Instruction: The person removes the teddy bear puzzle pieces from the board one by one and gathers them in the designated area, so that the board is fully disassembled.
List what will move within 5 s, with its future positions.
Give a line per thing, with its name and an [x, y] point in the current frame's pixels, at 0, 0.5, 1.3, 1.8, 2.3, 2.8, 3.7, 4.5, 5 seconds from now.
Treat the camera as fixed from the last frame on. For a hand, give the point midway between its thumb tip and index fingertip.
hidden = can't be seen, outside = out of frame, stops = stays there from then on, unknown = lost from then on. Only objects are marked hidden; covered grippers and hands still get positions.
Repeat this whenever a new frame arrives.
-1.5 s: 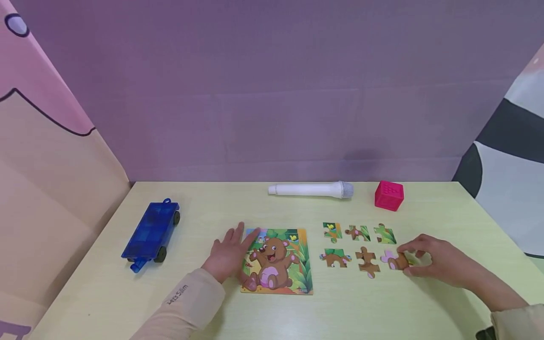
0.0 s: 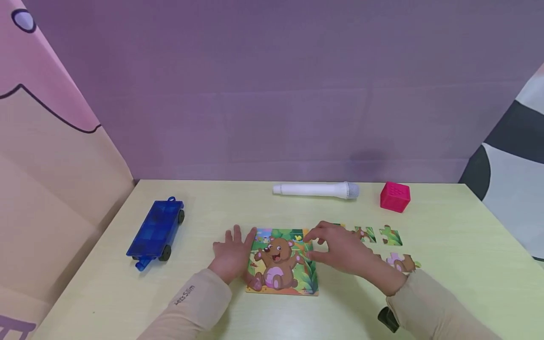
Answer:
puzzle piece with blue sky and greenery: [264, 239] [264, 239] [264, 238] [264, 239] [266, 239] [267, 239] [302, 240] [341, 273] [344, 286]
right hand: [315, 248] [287, 249] [280, 249] [280, 248] [279, 242] [282, 239] [317, 239] [354, 272] [357, 284]

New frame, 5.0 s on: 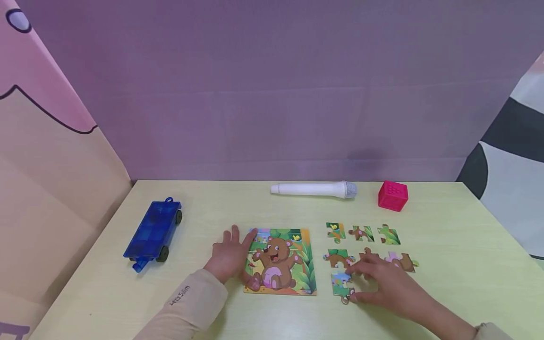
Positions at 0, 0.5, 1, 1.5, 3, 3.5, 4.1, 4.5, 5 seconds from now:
puzzle piece with bear arm and cheek: [263, 257] [263, 257] [263, 257] [263, 257] [262, 255] [264, 250] [265, 250] [275, 250] [294, 252]
right hand: [355, 284] [351, 275] [318, 261] [291, 262] [278, 248] [283, 243] [280, 249] [288, 248] [307, 250]

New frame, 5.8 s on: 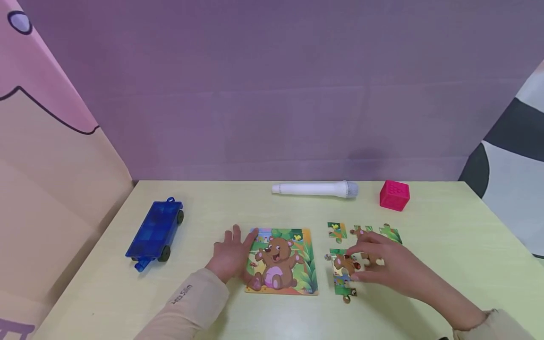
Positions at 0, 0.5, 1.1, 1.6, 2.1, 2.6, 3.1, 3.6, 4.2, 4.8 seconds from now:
puzzle piece with bear arm and cheek: [345, 264] [377, 283] [380, 292] stops
right hand: [355, 264] [385, 282] [389, 292] [362, 278] [309, 277] [281, 273] [277, 274] [275, 275] [278, 274] [283, 270]

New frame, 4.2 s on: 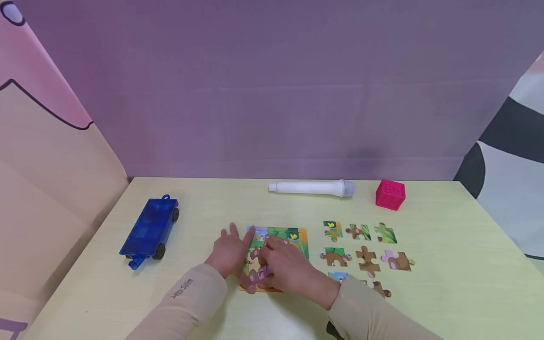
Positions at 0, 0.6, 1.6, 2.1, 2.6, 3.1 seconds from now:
yellow puzzle piece with bear foot: [258, 270] [261, 267] [282, 259] [322, 263] [369, 269] [405, 287]
right hand: [273, 273] [278, 268] [295, 260] [330, 263] [380, 273] [417, 286]

